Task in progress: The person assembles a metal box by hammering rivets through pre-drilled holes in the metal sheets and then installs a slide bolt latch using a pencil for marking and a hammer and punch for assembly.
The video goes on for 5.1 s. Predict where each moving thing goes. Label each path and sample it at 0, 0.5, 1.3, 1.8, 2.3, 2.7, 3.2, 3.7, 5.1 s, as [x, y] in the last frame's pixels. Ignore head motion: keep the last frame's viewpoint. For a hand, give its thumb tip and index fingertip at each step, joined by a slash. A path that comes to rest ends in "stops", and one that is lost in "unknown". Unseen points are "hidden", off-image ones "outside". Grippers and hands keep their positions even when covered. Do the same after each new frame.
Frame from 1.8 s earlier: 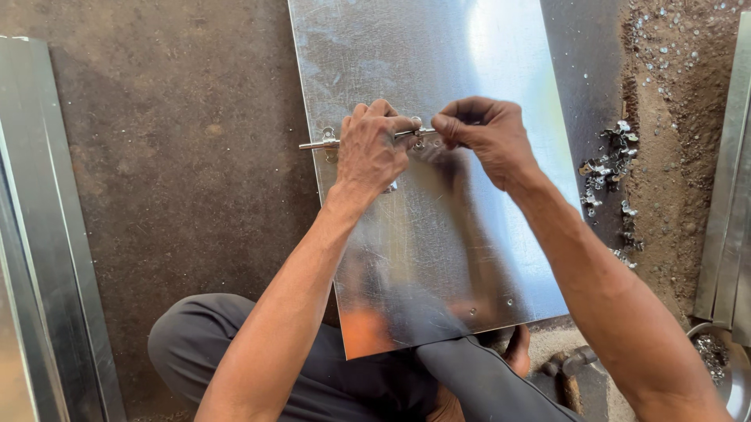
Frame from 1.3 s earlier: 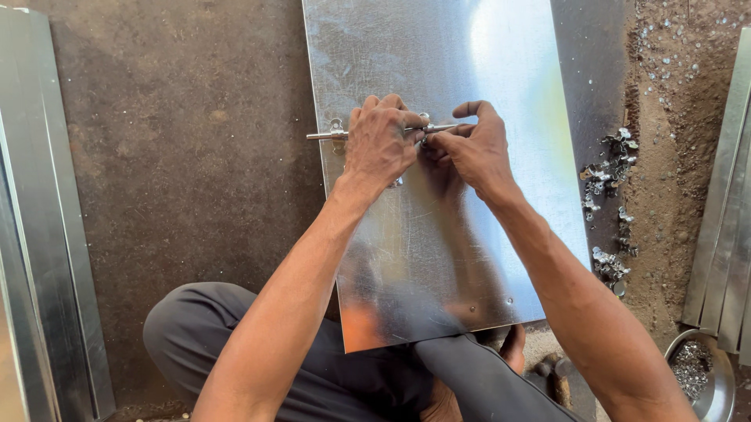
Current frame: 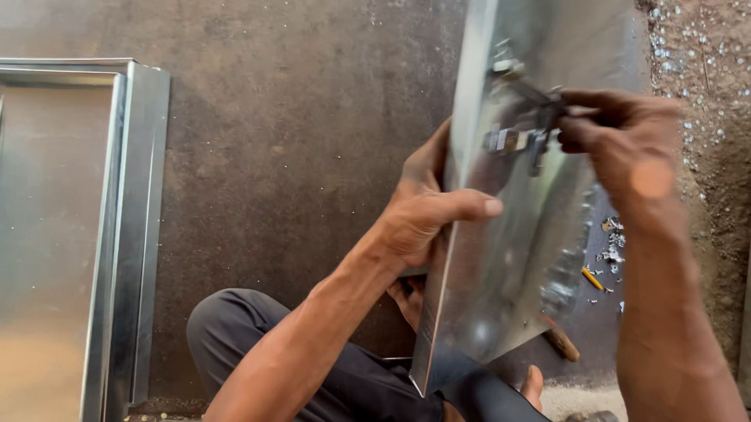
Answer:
sheet metal door panel with latch: [516, 188] [537, 126] [461, 144] [422, 120] [455, 101] [432, 139] [422, 160] [414, 157] [415, 154]
steel slide bolt latch: [530, 100] [517, 179] [502, 272] [447, 230] [456, 201] [445, 273] [444, 301] [443, 297] [445, 293]
small rusty wooden-handled hammer: [557, 336] [557, 336] [557, 336] [557, 336] [559, 349] [560, 354] [561, 358] [525, 250] [495, 236]
left hand: [493, 212]/[482, 111] [538, 237]/[581, 209] [406, 181]/[425, 174] [394, 156]/[413, 152] [390, 114]/[420, 106] [387, 182]/[406, 175] [387, 214]/[406, 206] stops
right hand: [572, 123]/[571, 96] [541, 168]/[516, 152] [513, 192]/[472, 182] [436, 238]/[466, 191] [451, 162]/[475, 136] [513, 278]/[535, 266] [577, 408]/[581, 403] [531, 317]/[524, 323] [508, 282]/[514, 300]

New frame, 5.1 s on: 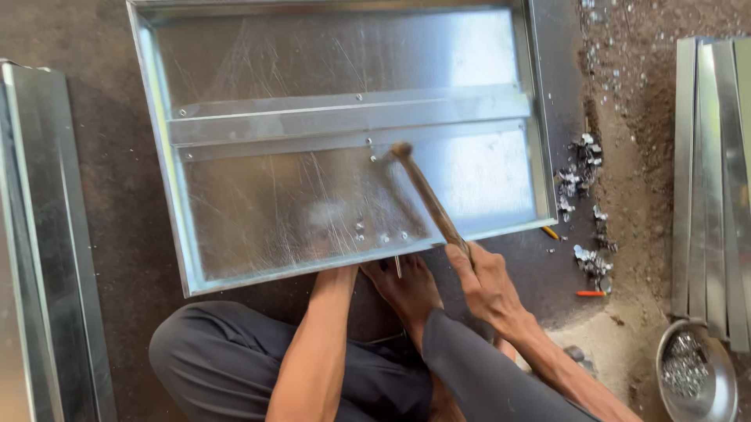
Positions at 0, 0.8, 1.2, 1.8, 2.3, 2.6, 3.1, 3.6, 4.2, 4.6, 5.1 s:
sheet metal door panel with latch: [352, 135] [403, 137] [413, 127] [407, 129] [406, 127] [409, 126] [413, 128] [422, 104] [613, 166] outside outside
steel slide bolt latch: [398, 267] [452, 262] [462, 259] [449, 264] [449, 264] [449, 264] [449, 264] [449, 264] [645, 264] outside outside
small rusty wooden-handled hammer: [432, 205] [547, 155] [554, 151] [463, 194] [494, 171] [462, 190] [512, 176] [524, 292] [506, 289] stops
left hand: [336, 196]/[358, 186] [378, 197]/[403, 186] [388, 225]/[414, 216] [385, 242]/[435, 183] [389, 247]/[435, 185] [391, 242]/[437, 184] [389, 226]/[441, 177] [392, 216]/[442, 164] [642, 251]/[655, 250] unknown
right hand: [455, 248]/[464, 264] [520, 230]/[536, 221] [524, 226]/[537, 214] [484, 247]/[477, 262] [500, 248]/[495, 264] [488, 233]/[490, 258] [515, 242]/[506, 260] [531, 324]/[537, 325] [555, 199]/[609, 137] [360, 242]/[365, 214] outside

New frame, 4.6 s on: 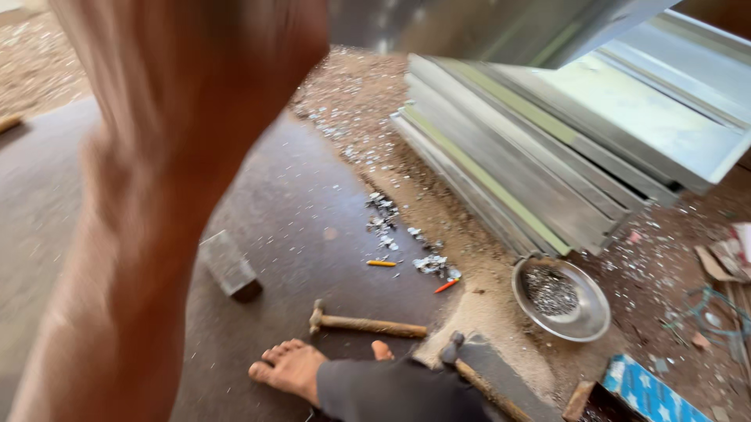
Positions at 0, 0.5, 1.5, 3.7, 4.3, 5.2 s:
sheet metal door panel with latch: [493, 29] [615, 65] hidden hidden hidden hidden
steel slide bolt latch: [412, 163] [537, 77] hidden hidden hidden hidden
rectangular steel block: [230, 265] [230, 265] [230, 265] [134, 361] hidden hidden
plain sheet metal panel with holes: hidden hidden hidden outside [216, 274] [215, 276]
right hand: [258, 380]/[262, 360] [474, 133]/[489, 111] unknown

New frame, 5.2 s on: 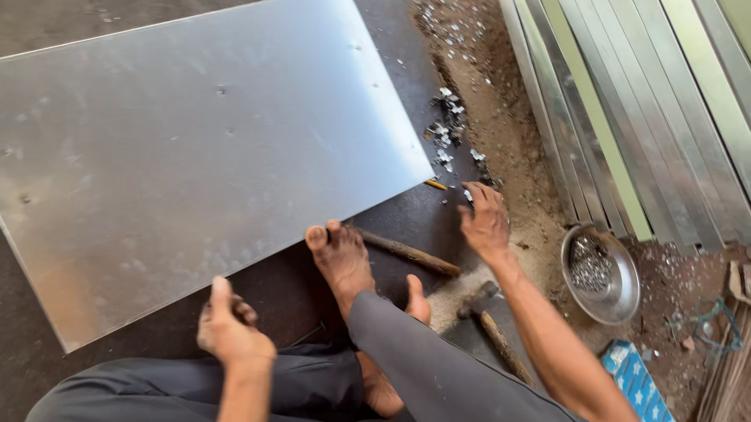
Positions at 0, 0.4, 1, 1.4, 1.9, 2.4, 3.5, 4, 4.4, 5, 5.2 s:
bunch of small shiny metal fittings: [446, 123] [446, 123] [446, 123] [446, 123] [446, 123] [463, 150] [494, 162] [529, 173] [568, 169] [555, 173] [554, 176]
blue patterned cardboard box lid: [636, 381] [636, 381] [636, 381] [636, 381] [636, 381] [636, 381] [636, 381] [636, 381] [636, 381] [658, 386] [666, 388]
left hand: [222, 273]/[223, 284] [414, 243]/[414, 238] [404, 240]/[407, 236] [406, 239]/[408, 234] [405, 235]/[409, 240] [405, 226]/[408, 228] [463, 225]/[468, 214] [470, 209]/[467, 201] [501, 223]/[505, 204] [439, 248]/[440, 239] [433, 250]/[433, 244]
right hand: [463, 208]/[467, 186] [445, 132]/[453, 104] [519, 150]/[519, 141] [490, 172]/[492, 168] [469, 207]/[467, 199] [448, 163]/[446, 155] [475, 167]/[482, 150] [516, 203]/[510, 192] [464, 118]/[467, 89] [512, 183]/[518, 171] [504, 188]/[506, 181]

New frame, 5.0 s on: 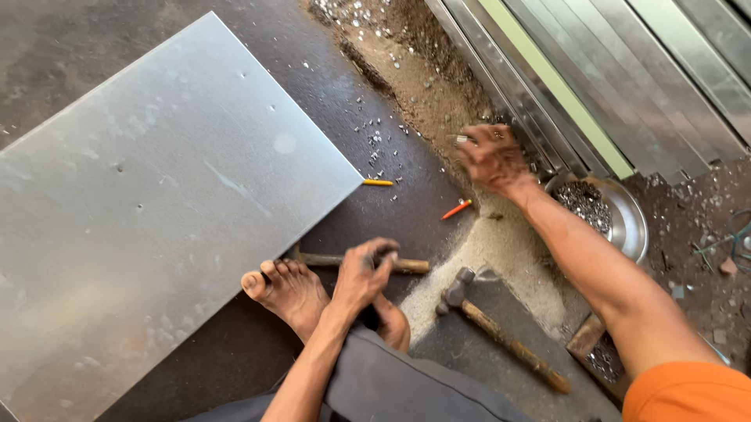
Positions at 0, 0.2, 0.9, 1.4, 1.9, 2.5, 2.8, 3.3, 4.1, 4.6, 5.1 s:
blue patterned cardboard box lid: [668, 332] [671, 333] [678, 338] [665, 339] [679, 344] [448, 297] [403, 277] [399, 286] [380, 288] [411, 302] [425, 307]
white cardboard box tray: hidden hidden hidden hidden hidden [424, 284] [401, 270] [402, 276] [392, 273] [429, 284] [445, 281]
small round pale cap: [545, 184] [545, 184] [545, 184] [545, 184] [545, 184] [545, 184] [530, 171] [420, 228] [434, 303] [459, 300] [483, 298]
left hand: [391, 254]/[393, 244] [387, 258]/[388, 250] [387, 257]/[391, 248] [394, 266]/[395, 257] [402, 266]/[403, 256] [428, 266]/[433, 249] [393, 263]/[378, 246] [360, 230]/[366, 245] [348, 250]/[346, 254] [394, 281]/[379, 225] [402, 287]/[388, 232]
right hand: [458, 163]/[463, 149] [452, 171]/[453, 163] [617, 317]/[635, 284] [665, 367]/[666, 299] [670, 345]/[678, 311] [544, 255]/[537, 242] [522, 187]/[529, 177] [421, 233]/[420, 219] [433, 305]/[434, 301] [410, 282]/[423, 231] [462, 226]/[458, 210]

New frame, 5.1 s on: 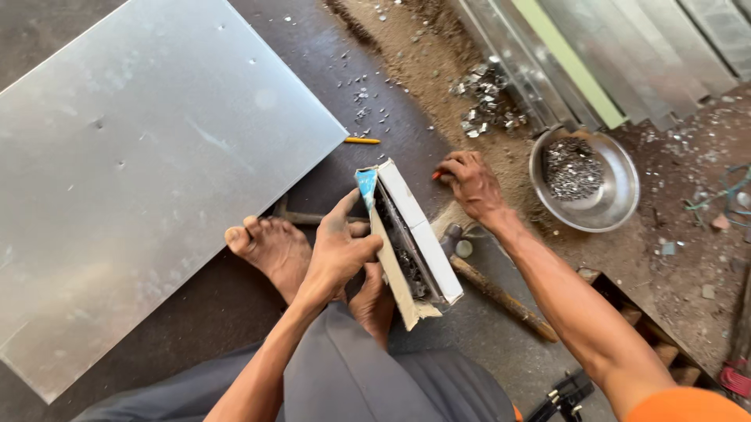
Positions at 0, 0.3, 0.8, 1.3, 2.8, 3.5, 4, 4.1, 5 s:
blue patterned cardboard box lid: [390, 252] [380, 245] [387, 247] [403, 227] [317, 195] [343, 202] [317, 213] [309, 229] [307, 226]
white cardboard box tray: [420, 232] [410, 225] [419, 202] [439, 204] [439, 99] [276, 210] [303, 202] [321, 192] [304, 218]
short orange pencil: [440, 175] [535, 164] [561, 157] stops
clear plastic bag of latch parts: hidden hidden [408, 211] hidden [411, 151] [440, 169] [445, 155] [378, 169] [309, 232]
left hand: [376, 238]/[362, 184] [366, 230]/[347, 182] [352, 212]/[346, 169] [369, 217]/[362, 171] [276, 210]/[260, 180] [279, 227]/[260, 221] [283, 200]/[266, 187] [278, 191]/[276, 171] [291, 224]/[282, 204]
right hand: [445, 180]/[441, 164] [518, 165]/[520, 159] [418, 192]/[412, 169] [442, 211]/[443, 191] [440, 183]/[452, 149] [454, 212]/[467, 162] [470, 187]/[474, 186] [410, 211]/[417, 202] [411, 132]/[395, 126]

